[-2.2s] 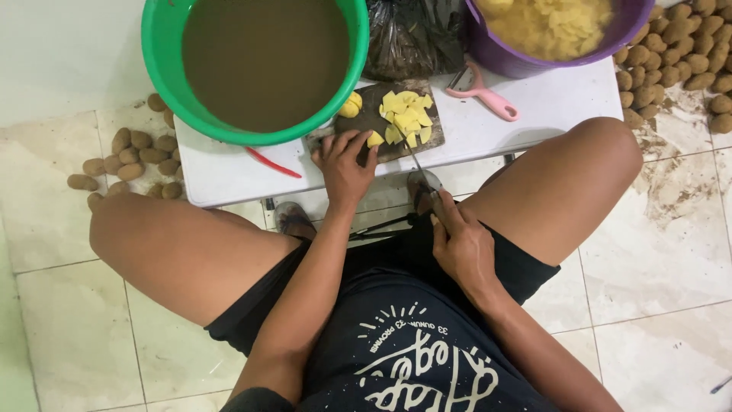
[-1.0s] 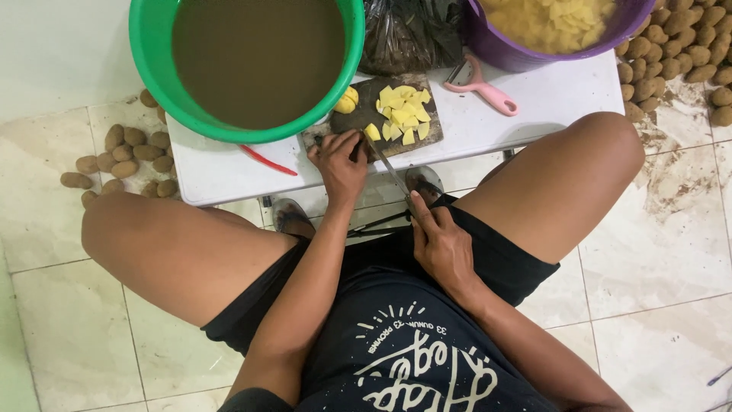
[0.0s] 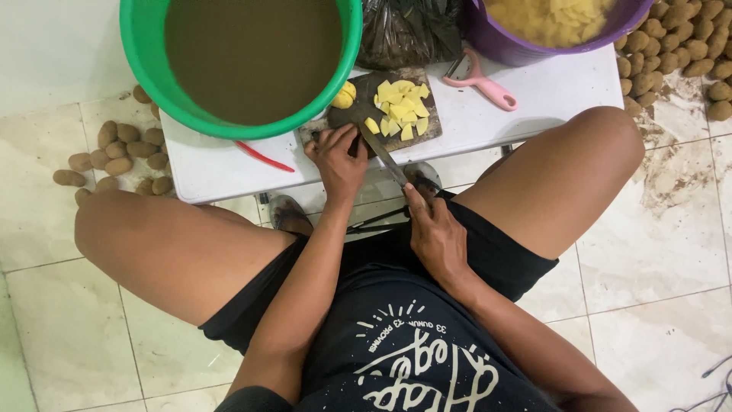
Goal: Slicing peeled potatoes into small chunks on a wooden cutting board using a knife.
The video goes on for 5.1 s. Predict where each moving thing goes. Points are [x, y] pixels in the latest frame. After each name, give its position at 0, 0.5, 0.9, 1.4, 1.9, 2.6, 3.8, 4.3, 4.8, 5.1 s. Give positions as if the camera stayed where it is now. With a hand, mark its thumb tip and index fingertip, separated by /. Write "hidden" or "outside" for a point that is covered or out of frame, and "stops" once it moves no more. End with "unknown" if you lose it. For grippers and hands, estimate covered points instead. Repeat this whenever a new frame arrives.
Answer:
kitchen knife: [392, 167] [387, 154] [388, 151] [398, 161] [389, 163] [385, 152] [386, 165] [385, 158] [401, 162] [392, 170]
right hand: [414, 207]/[403, 181] [409, 200]/[400, 171] [406, 201]/[400, 169] [404, 201]/[410, 170] [405, 206]/[401, 177] [406, 196]/[397, 168] [409, 208]/[398, 178] [406, 199]/[397, 171] [410, 204]/[413, 172] [405, 209]/[403, 177]

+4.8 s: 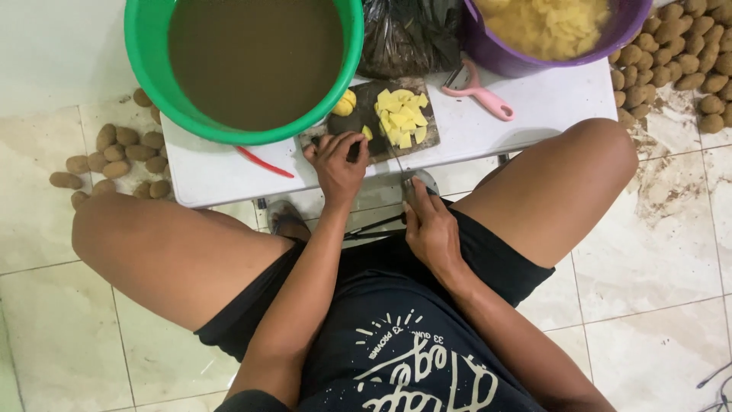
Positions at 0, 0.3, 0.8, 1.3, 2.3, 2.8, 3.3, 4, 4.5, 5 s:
kitchen knife: [401, 167] [393, 175] [391, 174] [387, 167] [391, 178] [386, 168] [403, 172] [436, 158] [452, 153] [456, 167]
left hand: [364, 139]/[365, 135] [361, 139]/[360, 135] [362, 140]/[360, 135] [362, 142]/[354, 140] [360, 145]/[353, 143] [361, 143]/[353, 143] [367, 137]/[357, 141] [415, 118]/[392, 105] [433, 125]/[409, 106] [367, 126]/[366, 121]
right hand: [411, 209]/[413, 177] [405, 213]/[404, 182] [405, 212]/[400, 182] [405, 208]/[399, 179] [402, 216]/[401, 186] [402, 208]/[397, 179] [414, 213]/[414, 180] [467, 192]/[447, 171] [485, 185]/[464, 164] [469, 207]/[468, 176]

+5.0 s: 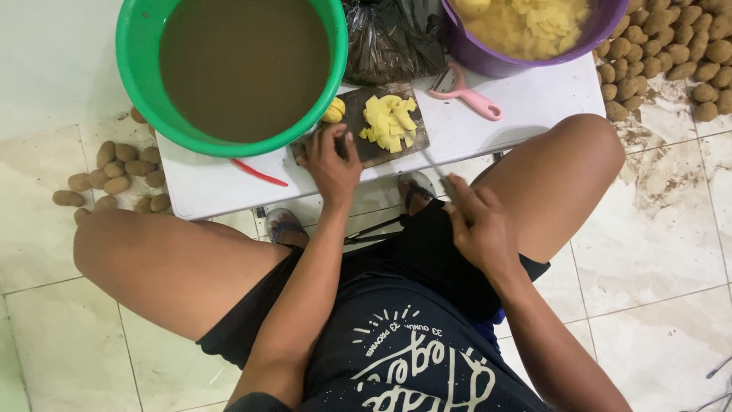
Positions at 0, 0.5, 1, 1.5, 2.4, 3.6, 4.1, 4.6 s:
kitchen knife: [436, 168] [408, 172] [405, 171] [404, 170] [397, 170] [384, 173] [382, 178] [378, 170]
peeled potato wedge: [332, 114] [332, 114] [332, 114] [342, 121] [345, 135] stops
left hand: [349, 133]/[348, 129] [343, 149]/[337, 138] [358, 136]/[334, 110] [354, 135]/[339, 117] [356, 141]/[342, 128] [358, 141]/[351, 130] [352, 134]/[351, 127] [352, 131]/[352, 126]
right hand: [451, 206]/[448, 177] [424, 202]/[425, 175] [423, 204]/[425, 178] [423, 204]/[425, 179] [419, 206]/[420, 182] [396, 210]/[402, 181] [394, 217]/[400, 187] [389, 209]/[393, 179]

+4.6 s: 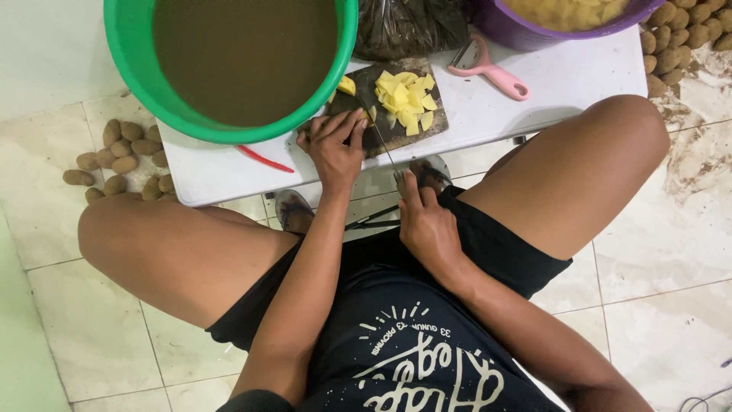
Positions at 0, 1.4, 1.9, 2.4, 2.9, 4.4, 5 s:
kitchen knife: [391, 160] [396, 170] [391, 161] [401, 171] [418, 159] [393, 167] [387, 157]
left hand: [365, 117]/[364, 110] [365, 119]/[362, 111] [363, 118]/[363, 108] [366, 120]/[363, 110] [374, 135]/[380, 122] [363, 122]/[358, 115] [363, 118]/[360, 112]
right hand: [401, 202]/[407, 170] [406, 207]/[409, 175] [401, 197]/[404, 167] [410, 213]/[414, 181] [435, 194]/[430, 172] [404, 205]/[401, 174] [398, 196]/[395, 166]

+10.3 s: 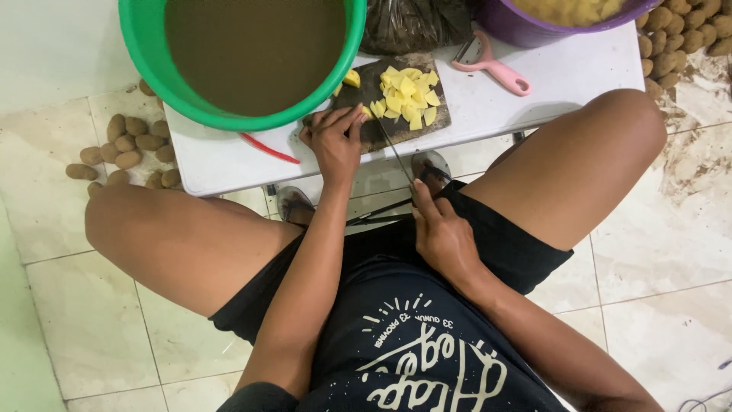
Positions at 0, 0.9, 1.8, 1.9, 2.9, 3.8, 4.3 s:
kitchen knife: [403, 166] [397, 165] [393, 154] [393, 154] [394, 163] [410, 169] [421, 165]
right hand: [417, 213]/[415, 181] [411, 203]/[409, 169] [407, 195]/[403, 163] [408, 195]/[404, 163] [411, 205]/[404, 174] [423, 211]/[429, 178] [440, 206]/[444, 178]

